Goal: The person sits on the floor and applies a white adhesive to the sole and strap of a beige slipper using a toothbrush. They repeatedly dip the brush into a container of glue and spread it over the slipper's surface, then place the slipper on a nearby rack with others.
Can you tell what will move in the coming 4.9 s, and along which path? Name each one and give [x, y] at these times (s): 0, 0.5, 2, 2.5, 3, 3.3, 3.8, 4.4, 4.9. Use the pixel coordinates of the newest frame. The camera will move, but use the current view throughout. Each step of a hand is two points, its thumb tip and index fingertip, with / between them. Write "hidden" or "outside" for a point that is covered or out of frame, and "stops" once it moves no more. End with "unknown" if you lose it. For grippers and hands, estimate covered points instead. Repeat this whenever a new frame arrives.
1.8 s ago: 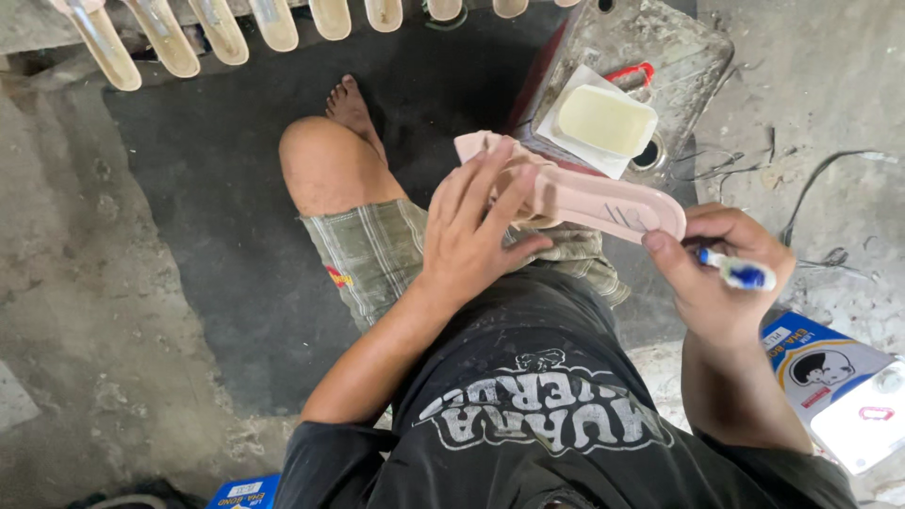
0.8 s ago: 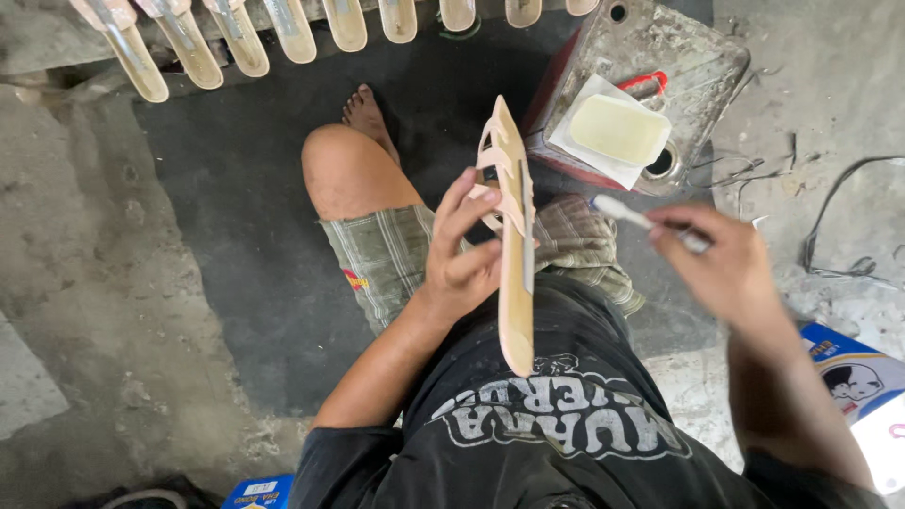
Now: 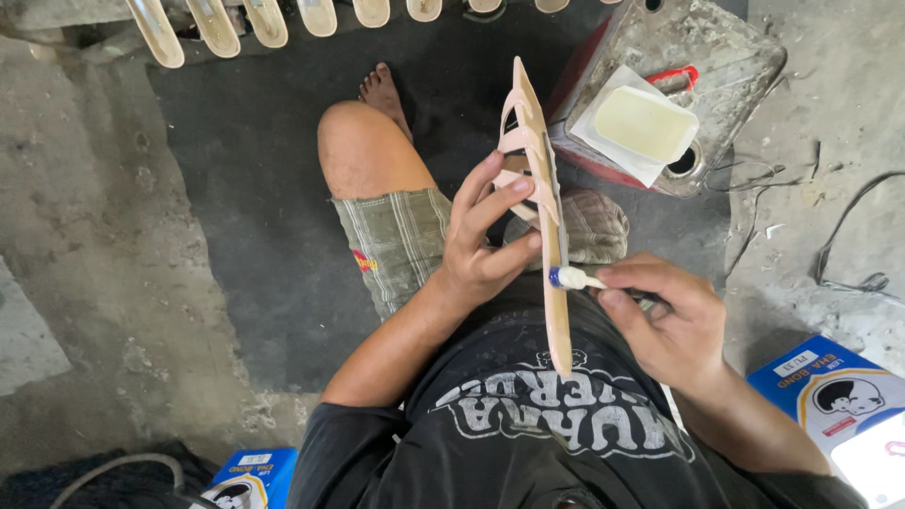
beige strapped slipper: [543, 215] [537, 203] [594, 238] [599, 239] [598, 239] [591, 228] [587, 228] [572, 214] [520, 198]
white and blue toothbrush: [600, 283] [599, 310] [676, 163] [667, 213] [658, 235] [638, 253] [643, 249] [681, 263] [675, 146]
left hand: [550, 234]/[536, 236] [547, 213]/[523, 200] [563, 290]/[594, 204] [572, 289]/[601, 192] [573, 289]/[599, 192] [563, 276]/[582, 183] [561, 268]/[573, 179] [540, 253]/[546, 174] [490, 213]/[516, 208]
right hand: [607, 292]/[610, 277] [608, 313]/[610, 298] [678, 179]/[689, 163] [669, 220]/[682, 208] [668, 238]/[681, 227] [643, 254]/[654, 244] [652, 252]/[660, 244] [686, 252]/[687, 240] [688, 160]/[689, 155]

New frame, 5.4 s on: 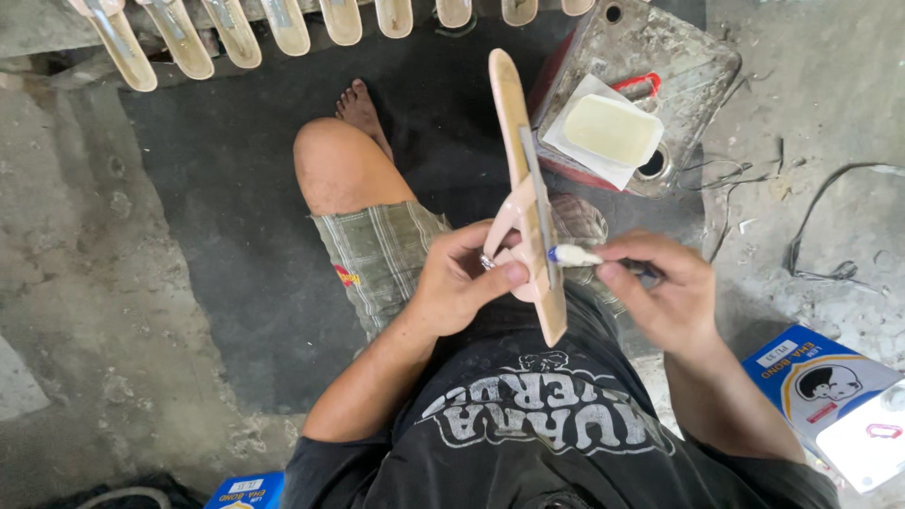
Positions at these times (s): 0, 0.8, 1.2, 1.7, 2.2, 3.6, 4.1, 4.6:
beige strapped slipper: [527, 198] [541, 201] [548, 204] [547, 199] [526, 218] [92, 37] [67, 28] [37, 17]
white and blue toothbrush: [600, 260] [600, 274] [604, 267] [599, 295] [631, 166] [485, 40] [559, 82] [545, 112]
left hand: [518, 272]/[524, 241] [531, 283]/[539, 252] [536, 286]/[544, 252] [530, 276]/[538, 242] [527, 295]/[540, 245] [124, 46]/[17, 54] unknown
right hand: [607, 264]/[609, 249] [610, 274]/[613, 263] [611, 270]/[620, 262] [608, 293]/[612, 280] [598, 203]/[577, 179] [466, 71]/[477, 62] [530, 100]/[549, 105] [522, 133]/[532, 134]

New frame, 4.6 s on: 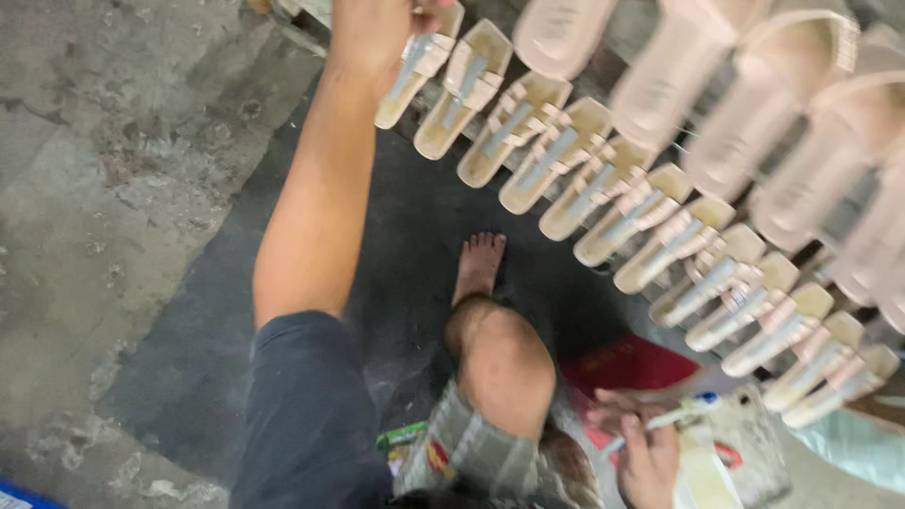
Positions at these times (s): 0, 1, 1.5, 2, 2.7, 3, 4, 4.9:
white and blue toothbrush: [660, 420] [655, 505] [694, 497] outside outside outside outside outside
beige strapped slipper: [566, 28] outside outside outside outside outside outside outside
left hand: outside [589, 421]/[603, 399] outside/[635, 453] outside outside outside outside outside
right hand: [631, 417]/[634, 420] outside outside/[696, 504] outside outside outside outside outside

